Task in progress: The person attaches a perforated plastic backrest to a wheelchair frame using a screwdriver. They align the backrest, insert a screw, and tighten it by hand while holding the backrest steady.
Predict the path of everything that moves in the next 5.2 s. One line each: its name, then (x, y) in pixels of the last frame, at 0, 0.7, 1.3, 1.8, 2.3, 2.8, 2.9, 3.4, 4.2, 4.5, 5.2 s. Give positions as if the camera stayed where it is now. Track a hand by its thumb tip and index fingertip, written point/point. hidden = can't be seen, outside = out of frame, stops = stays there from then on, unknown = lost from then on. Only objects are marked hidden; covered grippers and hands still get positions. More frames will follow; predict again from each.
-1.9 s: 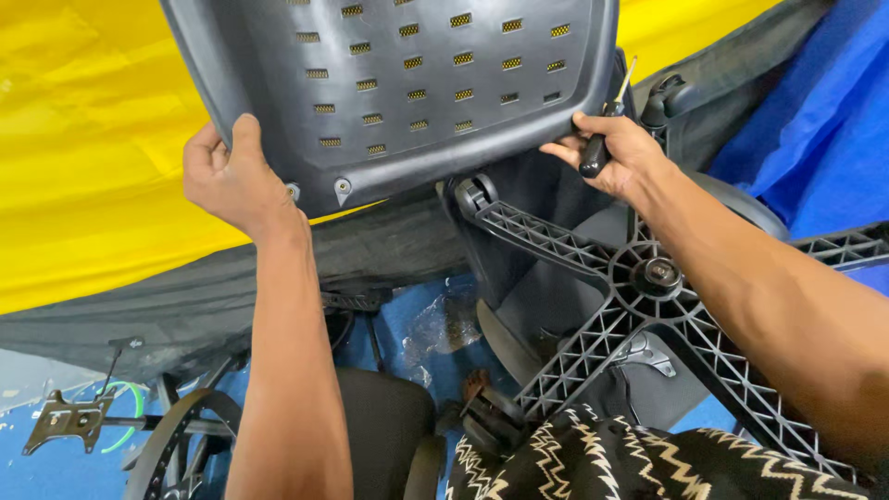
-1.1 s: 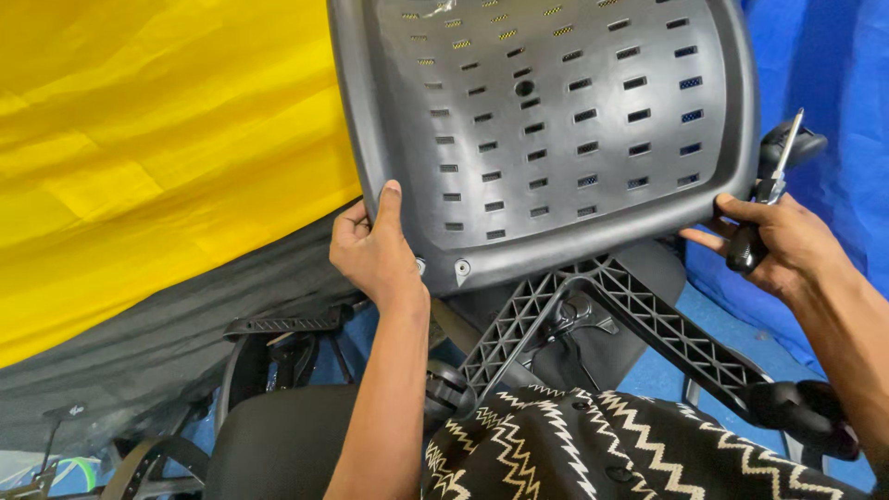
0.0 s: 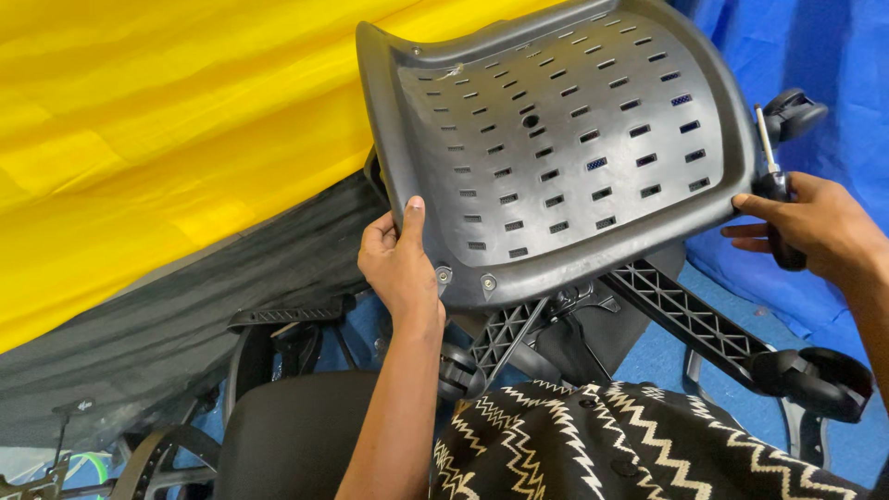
black perforated plastic backrest: (556, 146) (547, 143) (542, 148) (545, 151) (533, 158) (536, 165) stops
black-handled screwdriver: (776, 194) (744, 152) (588, 241) (541, 263) (546, 268) (557, 258) (559, 256) (548, 248) (531, 246) (528, 234) (513, 221)
left hand: (414, 202)/(407, 206) (410, 193)/(400, 199) (409, 227)/(395, 204) (402, 236)/(410, 237) (426, 265)/(403, 247) (373, 253)/(301, 209) (360, 254)/(296, 212) (394, 252)/(365, 209) (381, 262)/(419, 266) (385, 264)/(427, 272) (387, 263)/(422, 263)
right hand: (744, 198)/(742, 198) (725, 187)/(737, 148) (599, 256)/(594, 238) (571, 282)/(554, 256) (567, 287)/(563, 264) (570, 267)/(581, 249) (569, 265)/(571, 237) (549, 259)/(543, 220) (527, 248)/(553, 221) (518, 239)/(545, 213) (499, 231)/(528, 183)

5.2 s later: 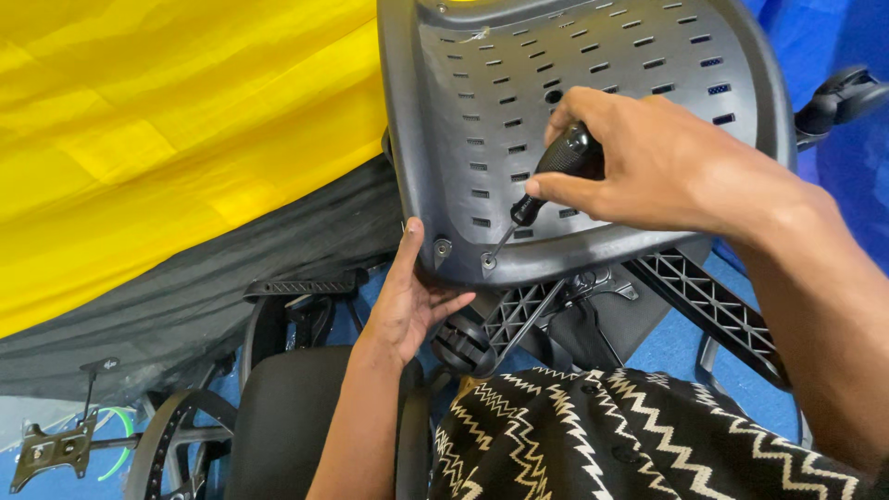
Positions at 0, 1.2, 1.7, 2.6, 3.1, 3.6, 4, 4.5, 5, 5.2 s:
black-handled screwdriver: (546, 182) (527, 173) (530, 171) (513, 170) (509, 166) (517, 171) (520, 172) stops
left hand: (411, 224)/(443, 231) (524, 201)/(528, 182) (522, 204)/(523, 157) (515, 201)/(529, 171) (511, 204)/(524, 183) (510, 213)/(517, 169) (515, 207)/(524, 183) (516, 212)/(523, 184) (511, 208)/(511, 182) (522, 221)/(513, 186)
right hand: (532, 190)/(564, 143) (533, 147)/(528, 106) (521, 141)/(549, 113) (519, 164)/(499, 117) (509, 158)/(507, 117) (514, 159)/(522, 131) (518, 171)/(501, 113) (524, 174)/(504, 130) (528, 168)/(514, 123) (517, 162)/(544, 131)

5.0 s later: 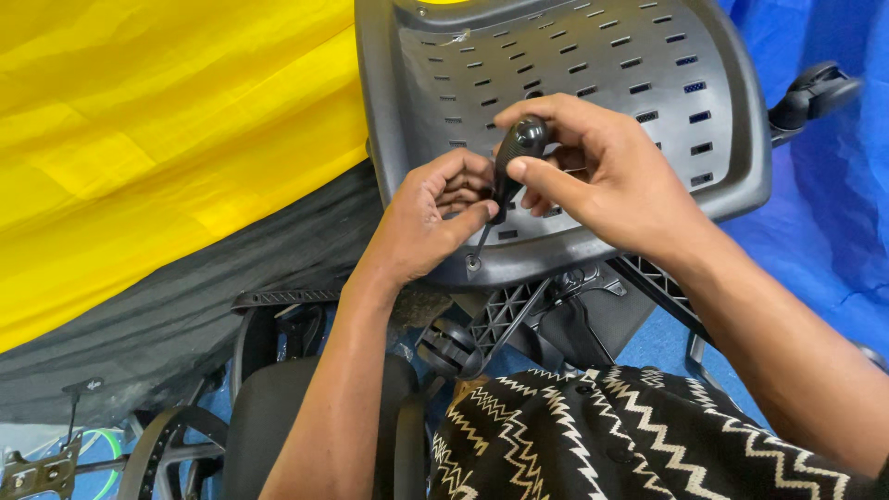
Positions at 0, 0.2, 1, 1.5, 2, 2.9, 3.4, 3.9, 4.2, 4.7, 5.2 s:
left hand: (498, 211)/(498, 186) (510, 224)/(500, 190) (493, 228)/(504, 181) (497, 228)/(507, 180) (498, 232)/(500, 191) (515, 236)/(522, 214) (505, 226)/(497, 198) (510, 224)/(499, 191) (514, 230)/(500, 195) (512, 238)/(498, 204) (511, 231)/(504, 207)
right hand: (511, 172)/(497, 128) (502, 167)/(527, 135) (512, 178)/(491, 121) (506, 178)/(487, 118) (500, 184)/(478, 120) (503, 205)/(481, 141) (519, 194)/(492, 120) (502, 204)/(484, 129) (505, 177)/(525, 146) (508, 188)/(514, 117) (505, 193)/(508, 142)

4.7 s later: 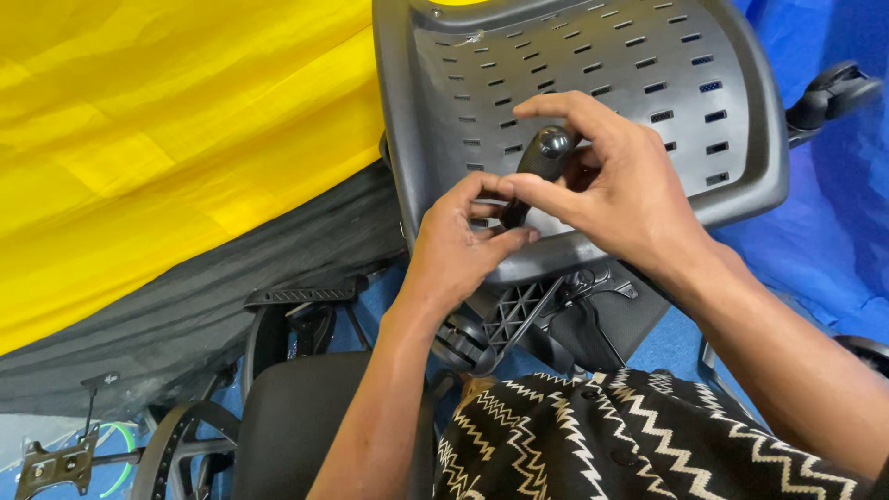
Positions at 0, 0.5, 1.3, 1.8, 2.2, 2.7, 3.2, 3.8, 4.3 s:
black-handled screwdriver: (531, 178) (533, 184) (532, 177) (538, 182) (550, 183) (547, 176) (549, 169) (546, 171) (541, 172)
left hand: (523, 238)/(509, 204) (521, 231)/(515, 208) (510, 217)/(528, 197) (525, 230)/(521, 201) (528, 237)/(516, 207) (526, 227)/(519, 199) (527, 222)/(525, 196) (520, 214)/(535, 190) (529, 225)/(530, 194)
right hand: (520, 188)/(526, 117) (517, 194)/(520, 143) (527, 187)/(519, 124) (534, 159)/(537, 131) (538, 157)/(548, 145) (536, 163)/(540, 126) (543, 168)/(540, 108) (549, 170)/(534, 104) (539, 177)/(526, 111)

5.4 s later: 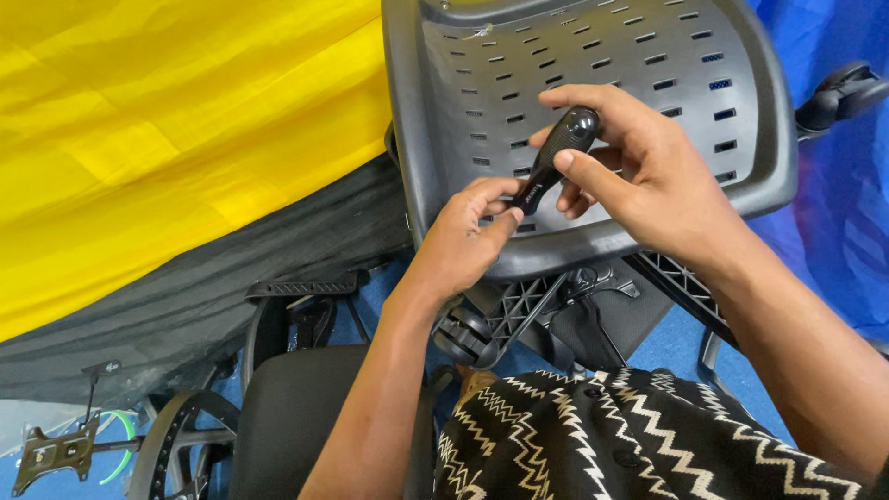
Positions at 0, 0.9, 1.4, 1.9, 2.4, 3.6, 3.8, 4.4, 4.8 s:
left hand: (524, 215)/(531, 186) (527, 214)/(527, 173) (531, 224)/(527, 195) (535, 223)/(531, 191) (539, 221)/(531, 190) (542, 214)/(532, 187) (549, 224)/(538, 191) stops
right hand: (558, 161)/(547, 101) (561, 165)/(552, 100) (546, 175)/(549, 102) (548, 162)/(547, 129) (544, 166)/(545, 136) (562, 169)/(547, 124) (560, 166)/(564, 118) (561, 159)/(559, 112) (567, 154)/(574, 117)

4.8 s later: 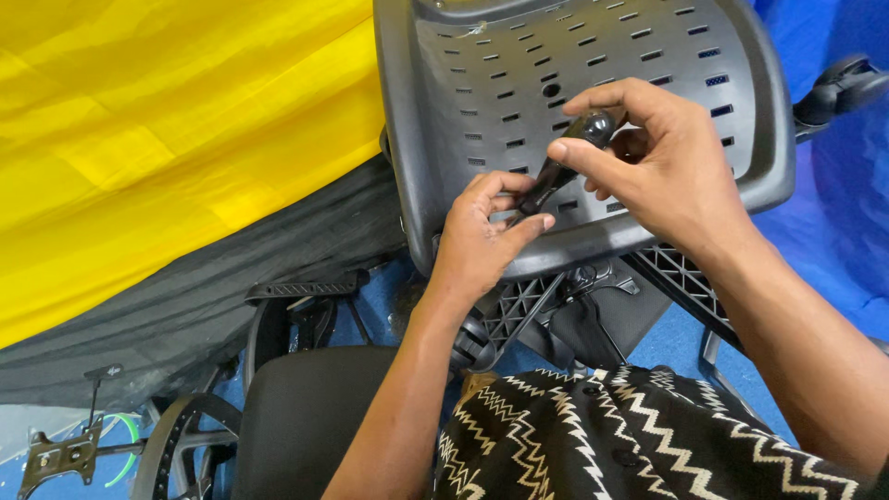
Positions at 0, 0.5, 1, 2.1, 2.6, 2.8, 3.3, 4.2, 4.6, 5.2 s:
left hand: (547, 223)/(534, 190) (543, 218)/(532, 187) (545, 219)/(536, 189) (545, 207)/(535, 183) (541, 209)/(537, 179) (544, 207)/(534, 184) (537, 205)/(535, 176) (538, 214)/(535, 182) (549, 211)/(549, 186) (550, 187)/(561, 148)
right hand: (563, 151)/(570, 114) (561, 148)/(568, 127) (566, 148)/(574, 115) (591, 148)/(572, 104) (586, 135)/(582, 104) (583, 137)/(585, 122) (569, 149)/(565, 110) (576, 147)/(610, 146) (574, 142)/(584, 120) (583, 135)/(597, 119)

